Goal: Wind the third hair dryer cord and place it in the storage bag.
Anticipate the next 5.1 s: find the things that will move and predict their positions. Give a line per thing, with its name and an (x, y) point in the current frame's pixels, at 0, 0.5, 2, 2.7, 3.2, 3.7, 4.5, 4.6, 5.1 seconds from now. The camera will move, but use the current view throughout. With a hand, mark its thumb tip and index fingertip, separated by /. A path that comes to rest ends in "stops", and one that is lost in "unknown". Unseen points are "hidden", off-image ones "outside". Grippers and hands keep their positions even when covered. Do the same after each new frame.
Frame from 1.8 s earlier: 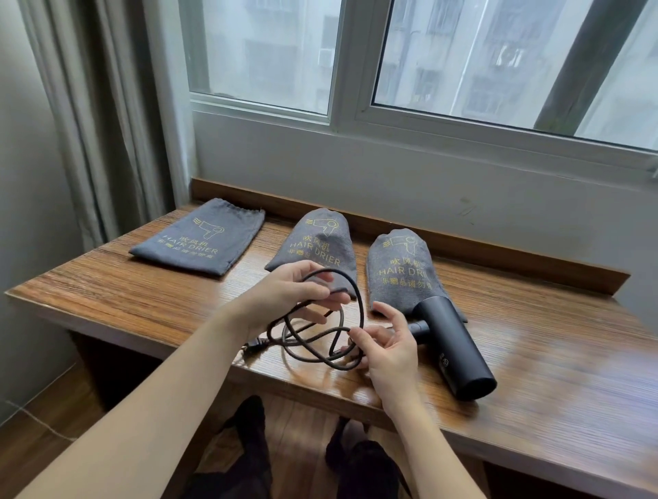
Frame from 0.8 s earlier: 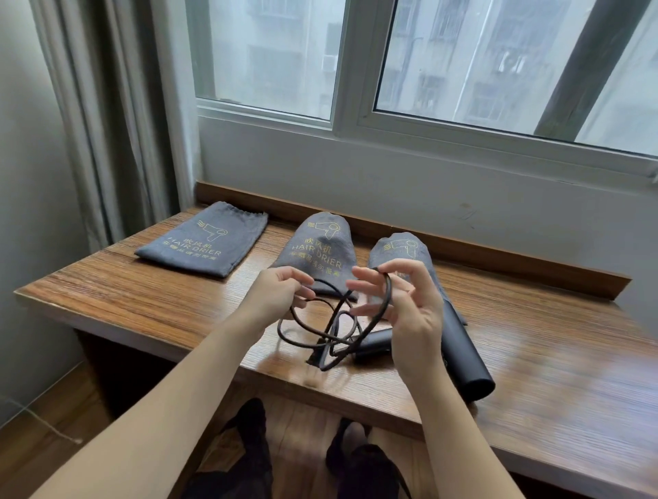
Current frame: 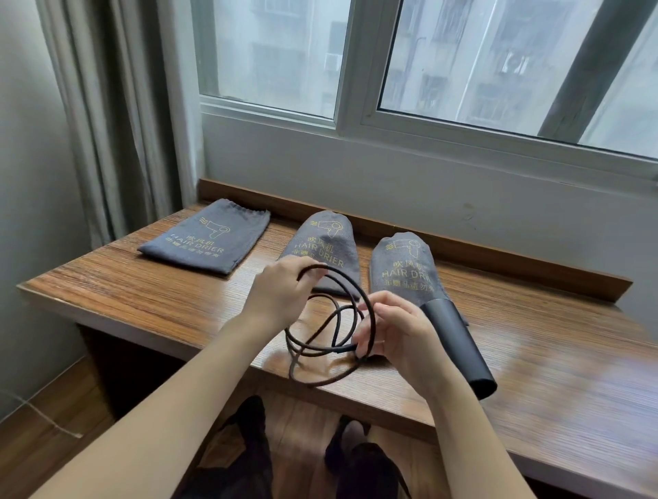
left hand: (322, 264)/(327, 269) (340, 271)/(348, 280) (320, 271)/(320, 258) (337, 257)/(352, 275) (322, 279)/(331, 263) (334, 298)/(347, 278) (318, 259)/(327, 275) (321, 253)/(330, 267) (345, 282)/(354, 289)
right hand: (370, 310)/(363, 310) (348, 319)/(351, 322) (371, 322)/(369, 318) (394, 319)/(381, 335) (367, 370)/(358, 325) (346, 342)/(346, 319) (374, 338)/(350, 333) (383, 315)/(354, 326) (358, 311)/(346, 322)

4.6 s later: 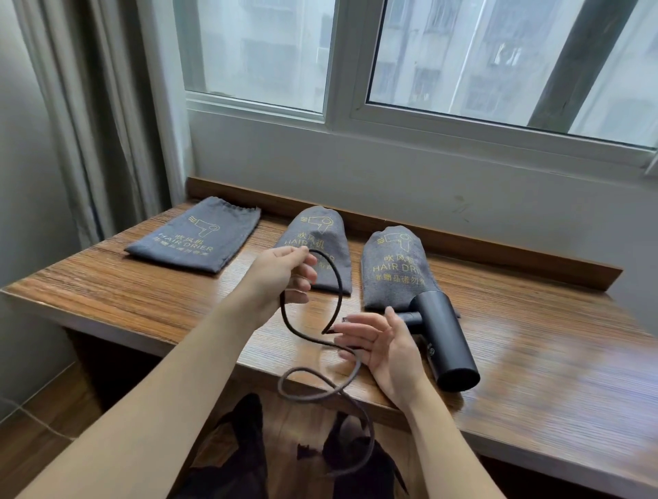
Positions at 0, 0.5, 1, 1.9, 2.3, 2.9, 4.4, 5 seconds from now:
black folding hair dryer with cord: (440, 333) (440, 333) (440, 333) (435, 327) (384, 322) (385, 321) (368, 320) (384, 312)
left hand: (307, 249)/(317, 263) (331, 278)/(340, 284) (344, 306)/(327, 341) (352, 320)/(345, 304) (340, 292)/(339, 270) (346, 298)/(345, 270) (329, 285)/(325, 258) (354, 310)/(332, 251)
right hand: (372, 309)/(343, 321) (346, 306)/(334, 318) (334, 347)/(325, 342) (360, 316)/(373, 301) (364, 311)/(392, 289) (365, 328)/(392, 290) (403, 315)/(392, 308) (436, 314)/(405, 304)

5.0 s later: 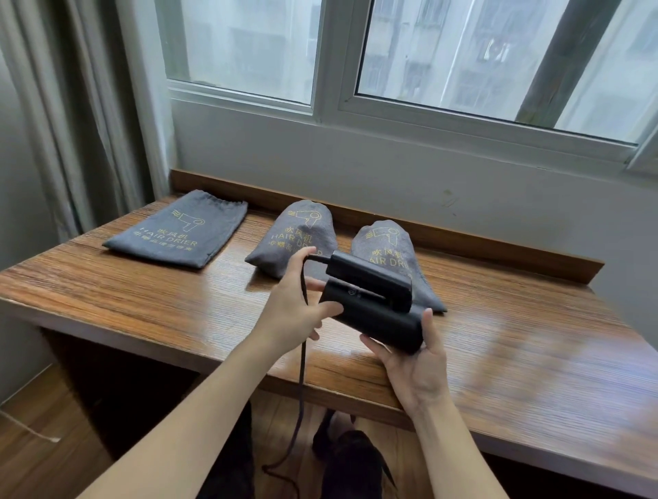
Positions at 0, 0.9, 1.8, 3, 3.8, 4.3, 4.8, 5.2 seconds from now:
black folding hair dryer with cord: (370, 307) (372, 294) (365, 294) (342, 321) (400, 282) (410, 284) (328, 326) (338, 335)
left hand: (340, 305)/(318, 245) (348, 290)/(365, 265) (335, 314)/(345, 319) (323, 274)/(318, 253) (331, 298)/(329, 302) (339, 325)/(339, 327) (303, 267)/(303, 249) (301, 258)/(296, 248)
right hand: (422, 309)/(391, 299) (355, 339)/(363, 301) (369, 312)/(376, 302) (363, 349)/(345, 306) (411, 305)/(390, 283) (394, 300)/(429, 289) (354, 358)/(341, 305) (369, 351)/(333, 317)

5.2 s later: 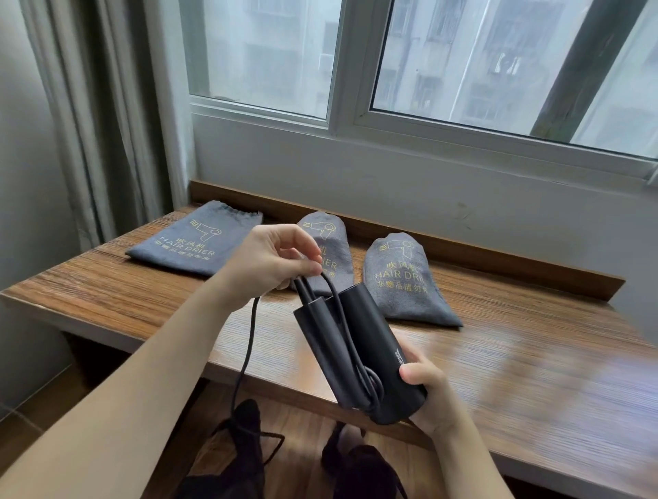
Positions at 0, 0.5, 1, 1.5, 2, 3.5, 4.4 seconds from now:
black folding hair dryer with cord: (360, 350) (413, 289) (405, 290) (345, 339) (372, 324) (366, 362) (405, 288)
left hand: (321, 272)/(317, 261) (355, 326)/(350, 328) (357, 314)/(369, 292) (307, 292)/(313, 258) (308, 303)/(324, 297) (326, 307)/(313, 288) (357, 299)/(361, 314)
right hand: (389, 367)/(351, 331) (435, 303)/(415, 288) (391, 308)/(431, 286) (379, 360)/(362, 299) (408, 337)/(368, 298) (409, 376)/(371, 318) (428, 290)/(407, 284)

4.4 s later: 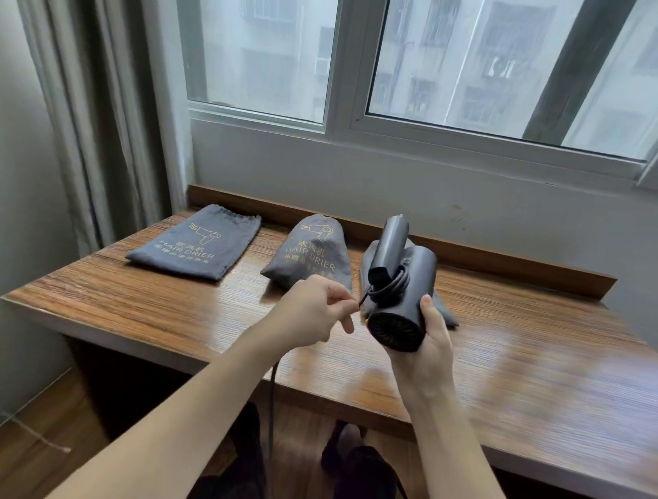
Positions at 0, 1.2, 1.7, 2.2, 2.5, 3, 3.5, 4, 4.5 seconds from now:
black folding hair dryer with cord: (401, 288) (371, 329) (403, 291) (417, 286) (382, 325) (373, 368) (372, 333) (363, 330) (344, 372)
left hand: (355, 299)/(359, 313) (318, 279)/(315, 273) (346, 297)/(334, 309) (330, 327)/(355, 312) (335, 300)/(339, 286) (321, 326)/(322, 304) (325, 294)/(317, 271) (348, 264)/(313, 225) (311, 301)/(300, 274)
right hand: (423, 289)/(403, 284) (410, 349)/(385, 303) (409, 289)/(407, 279) (387, 307)/(455, 262) (383, 358)/(396, 277) (411, 389)/(359, 318) (374, 342)/(376, 304) (355, 330)/(383, 306) (375, 389)/(343, 326)

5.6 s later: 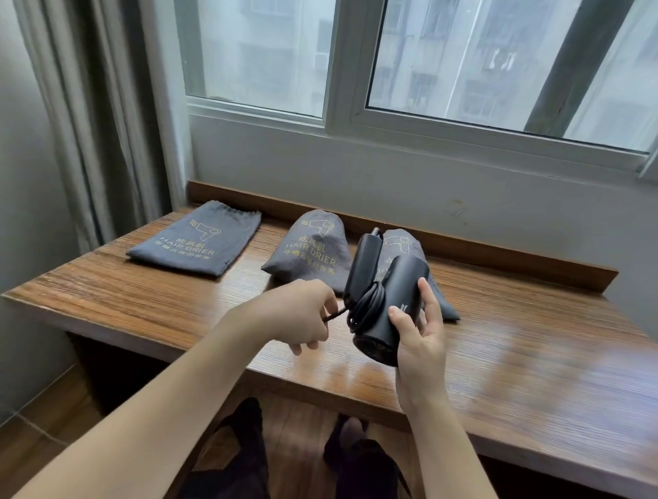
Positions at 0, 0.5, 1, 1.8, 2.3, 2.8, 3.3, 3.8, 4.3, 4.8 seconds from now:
black folding hair dryer with cord: (386, 302) (392, 298) (374, 296) (378, 300) (365, 316) (365, 321) (362, 320) (362, 322) (350, 330) (343, 334)
left hand: (315, 325)/(335, 308) (328, 289)/(328, 273) (371, 285)/(339, 248) (360, 269)/(353, 265) (353, 273)/(340, 302) (374, 296)/(354, 299) (355, 283)/(358, 279) (348, 285)/(357, 276) (323, 301)/(333, 287) (316, 308)/(332, 307)
right hand: (390, 306)/(419, 277) (395, 303)/(426, 268) (376, 309)/(400, 260) (377, 316)/(401, 268) (357, 335)/(377, 286) (363, 331)/(380, 292) (361, 329)/(380, 292) (360, 331)/(379, 294) (353, 330)/(361, 296) (346, 325)/(349, 297)

